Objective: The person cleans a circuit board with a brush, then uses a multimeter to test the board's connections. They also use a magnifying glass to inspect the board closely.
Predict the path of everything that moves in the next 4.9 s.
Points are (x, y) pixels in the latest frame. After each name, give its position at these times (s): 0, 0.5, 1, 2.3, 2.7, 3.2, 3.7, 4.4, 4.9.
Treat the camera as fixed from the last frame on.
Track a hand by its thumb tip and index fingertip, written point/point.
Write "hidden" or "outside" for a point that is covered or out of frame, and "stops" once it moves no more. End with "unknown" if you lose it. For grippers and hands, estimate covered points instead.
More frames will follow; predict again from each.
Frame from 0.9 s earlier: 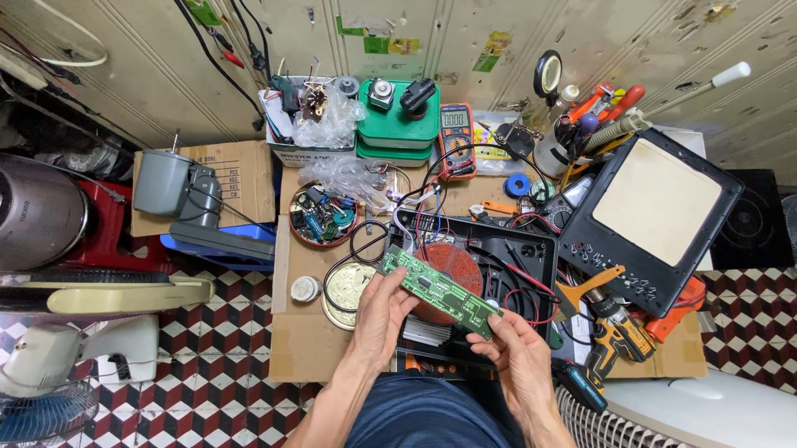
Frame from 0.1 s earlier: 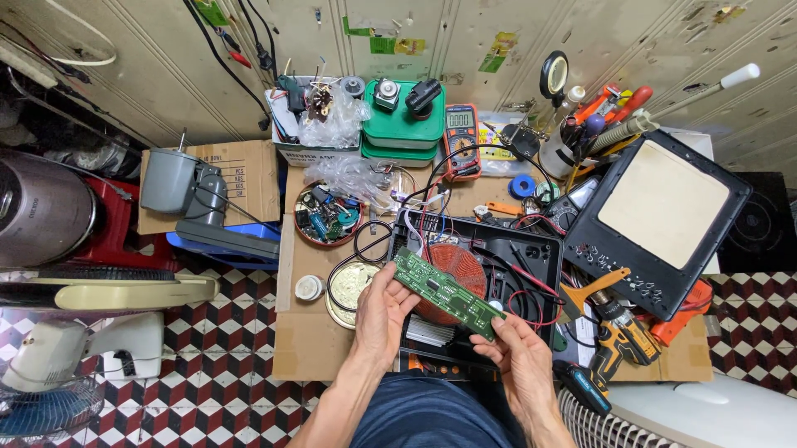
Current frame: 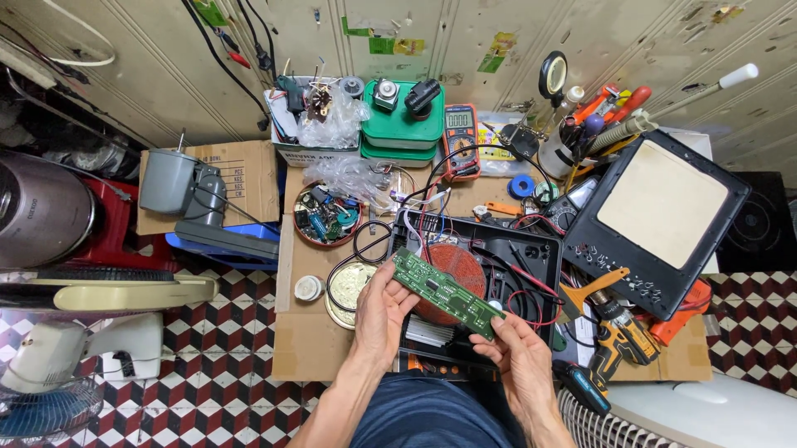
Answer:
left hand: (387, 265)/(405, 258) (386, 265)/(403, 254) (389, 265)/(402, 263) (392, 261)/(409, 259) (392, 262)/(409, 262) (391, 262)/(409, 262) (388, 255)/(404, 244) (384, 243)/(403, 231) (384, 244)/(404, 232)
right hand: (500, 321)/(491, 314) (500, 321)/(491, 315) (501, 321)/(492, 315) (519, 314)/(502, 318) (517, 315)/(502, 321) (518, 315)/(502, 323) (509, 325)/(494, 317) (480, 340)/(483, 320) (477, 339)/(483, 316)

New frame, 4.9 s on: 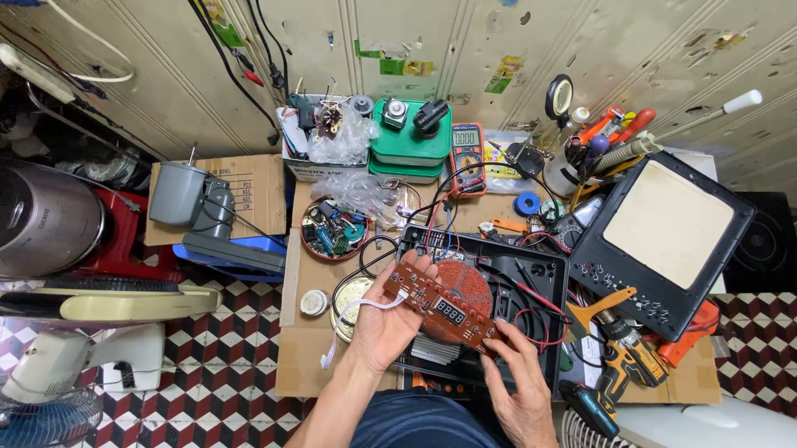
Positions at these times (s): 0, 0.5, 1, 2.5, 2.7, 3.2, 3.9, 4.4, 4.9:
long green and brown display circuit board: (441, 306) (439, 306) (442, 301) (473, 330) (473, 331) (473, 333) (479, 316) stops
left hand: (391, 265)/(410, 254) (389, 267)/(408, 255) (385, 266)/(418, 252) (471, 325)/(477, 308) (474, 327)/(481, 310) (472, 327)/(477, 312) (401, 288)/(418, 284) (413, 309)/(419, 302) (416, 305)/(422, 304)
right hand: (483, 363)/(489, 340) (483, 361)/(489, 338) (477, 360)/(485, 337) (501, 325)/(494, 319) (502, 326)/(495, 319) (505, 329)/(495, 320) (548, 329)/(542, 319) (546, 330)/(541, 322) (545, 334)/(540, 325)

